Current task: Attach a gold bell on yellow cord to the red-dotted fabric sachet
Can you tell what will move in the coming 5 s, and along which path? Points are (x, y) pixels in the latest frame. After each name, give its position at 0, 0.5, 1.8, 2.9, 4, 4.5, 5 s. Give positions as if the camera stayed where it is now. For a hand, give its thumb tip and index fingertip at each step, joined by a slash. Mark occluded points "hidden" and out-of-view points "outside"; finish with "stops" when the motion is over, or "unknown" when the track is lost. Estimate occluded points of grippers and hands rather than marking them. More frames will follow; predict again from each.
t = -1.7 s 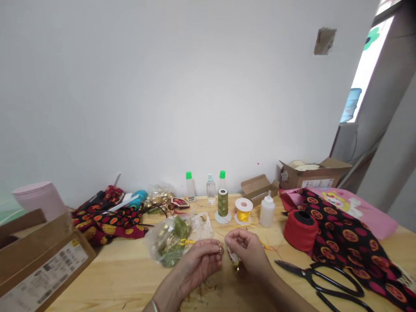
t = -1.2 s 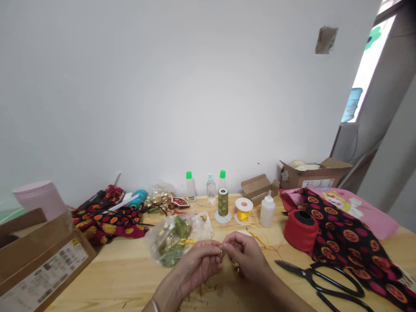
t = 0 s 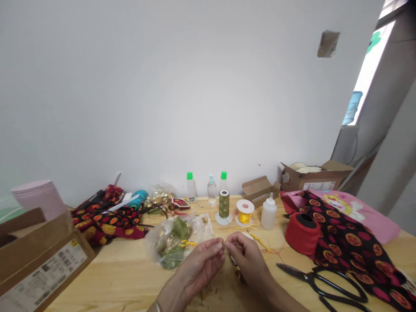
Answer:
green tassel: (203, 293) (204, 290) (203, 287) (202, 287) (202, 285) (184, 277) (184, 277)
left hand: (222, 247)/(222, 242) (223, 246)/(224, 242) (220, 241)/(218, 238) (225, 243)/(221, 240) (226, 245)/(219, 234) (227, 252)/(223, 227) (230, 256)/(226, 233)

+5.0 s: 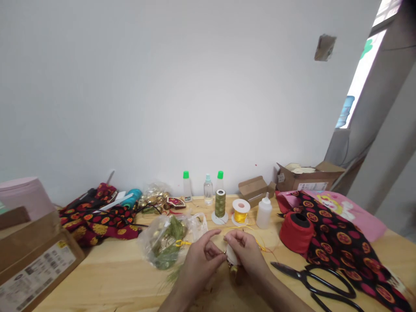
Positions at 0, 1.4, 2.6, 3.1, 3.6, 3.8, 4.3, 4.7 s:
gold bell on yellow cord: (234, 270) (232, 290) hidden hidden (229, 284) stops
flat cream-backed fabric sachet: (231, 255) hidden outside stops
left hand: (225, 255)/(221, 232) (229, 272)/(236, 280) (235, 282)/(244, 292) (233, 284)/(241, 272) (229, 275)/(231, 284) (232, 279)/(234, 290) (229, 276)/(230, 287) (231, 275)/(231, 286)
right hand: (225, 235)/(226, 243) (218, 258)/(221, 264) (221, 269)/(214, 276) (195, 271)/(195, 276) (240, 255)/(232, 253) (237, 263)/(227, 251) (229, 258)/(224, 263) (211, 269)/(207, 268)

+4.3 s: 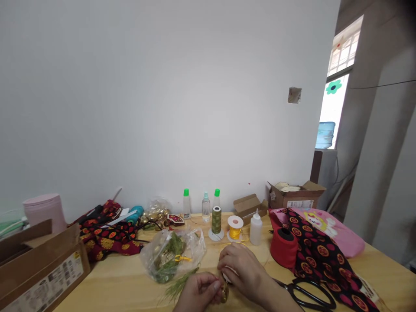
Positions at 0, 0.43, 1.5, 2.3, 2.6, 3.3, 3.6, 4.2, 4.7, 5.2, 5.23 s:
gold bell on yellow cord: (223, 292) (222, 293) (221, 294) (218, 283) (213, 282) (214, 291) (215, 295) (214, 294) (215, 293) stops
left hand: (223, 282)/(224, 296) (225, 284)/(225, 294) (223, 290)/(222, 291) (212, 271)/(219, 275) (210, 273)/(216, 279) (206, 300)/(213, 310) outside outside (200, 306)/outside (198, 297)/(205, 302) (199, 298)/(205, 303)
right hand: (224, 268)/(219, 273) (208, 276)/(205, 275) (230, 286)/(226, 298) (216, 271)/(214, 270) (223, 270)/(219, 268) (226, 293)/(221, 292) outside outside (244, 303)/(240, 301) (252, 300)/(251, 295) (252, 299)/(251, 295)

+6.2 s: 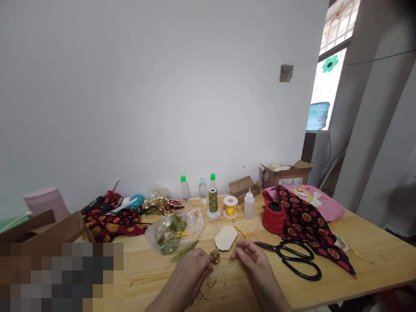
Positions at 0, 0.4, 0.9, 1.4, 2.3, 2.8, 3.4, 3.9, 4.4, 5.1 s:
gold bell on yellow cord: (215, 257) (214, 255) (213, 254) (218, 257) (224, 260) (228, 263) (226, 264) (225, 264) (218, 259) (214, 243)
left hand: (209, 266)/(212, 274) (211, 261)/(212, 270) (209, 262)/(210, 270) (211, 267)/(216, 270) (219, 263)/(222, 265) (220, 261)/(223, 266) (230, 261)/(231, 276) (222, 256)/(226, 267) (217, 255)/(217, 254) (205, 232)/(211, 232)
right hand: (238, 249)/(237, 244) (234, 251)/(232, 247) (235, 251)/(233, 248) (241, 246)/(242, 243) (244, 245)/(245, 240) (238, 246)/(236, 245) (230, 250)/(223, 250) (229, 254)/(226, 253) (222, 263)/(221, 264) (212, 227)/(205, 227)

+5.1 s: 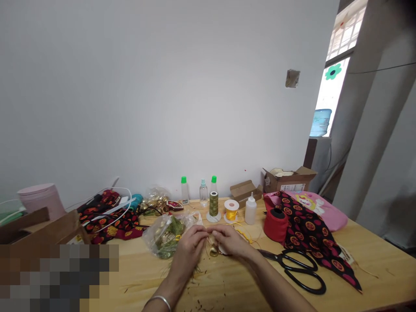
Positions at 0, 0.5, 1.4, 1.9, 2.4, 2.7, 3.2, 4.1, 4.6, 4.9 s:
gold bell on yellow cord: (214, 249) (212, 249) (222, 255) (222, 259) (219, 259) (217, 256) (219, 258) (219, 253) stops
left hand: (205, 236)/(212, 237) (208, 241)/(213, 245) (217, 254)/(216, 255) (220, 269)/(222, 275) (215, 268)/(215, 271) (211, 267)/(213, 268) (211, 259)/(214, 264) (213, 254)/(219, 247) stops
right hand: (212, 231)/(205, 232) (213, 238)/(211, 239) (249, 245)/(246, 250) (238, 244)/(238, 248) (234, 238)/(236, 242) (231, 241)/(233, 246) (229, 244)/(229, 248) (229, 248)/(228, 252) stops

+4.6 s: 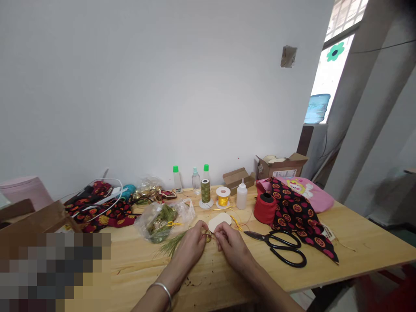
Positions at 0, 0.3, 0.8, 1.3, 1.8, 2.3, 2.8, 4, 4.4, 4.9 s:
gold bell on yellow cord: (208, 236) (209, 235) (203, 240) (203, 243) (203, 243) (205, 244) (203, 246) (207, 225) stops
left hand: (202, 236)/(207, 231) (204, 236)/(207, 228) (201, 252)/(204, 250) (203, 260)/(204, 268) (192, 247)/(198, 246) (204, 249)/(204, 254) (201, 251)/(201, 259) (206, 228)/(207, 232) (206, 230)/(205, 234) (206, 226)/(206, 229)
right hand: (217, 233)/(216, 237) (217, 234)/(215, 237) (217, 244)/(214, 249) (209, 250)/(202, 245) (205, 244)/(203, 248) (208, 238)/(207, 243) (205, 242)/(206, 245) (204, 218)/(206, 219) (207, 219)/(208, 216) (210, 213)/(209, 211)

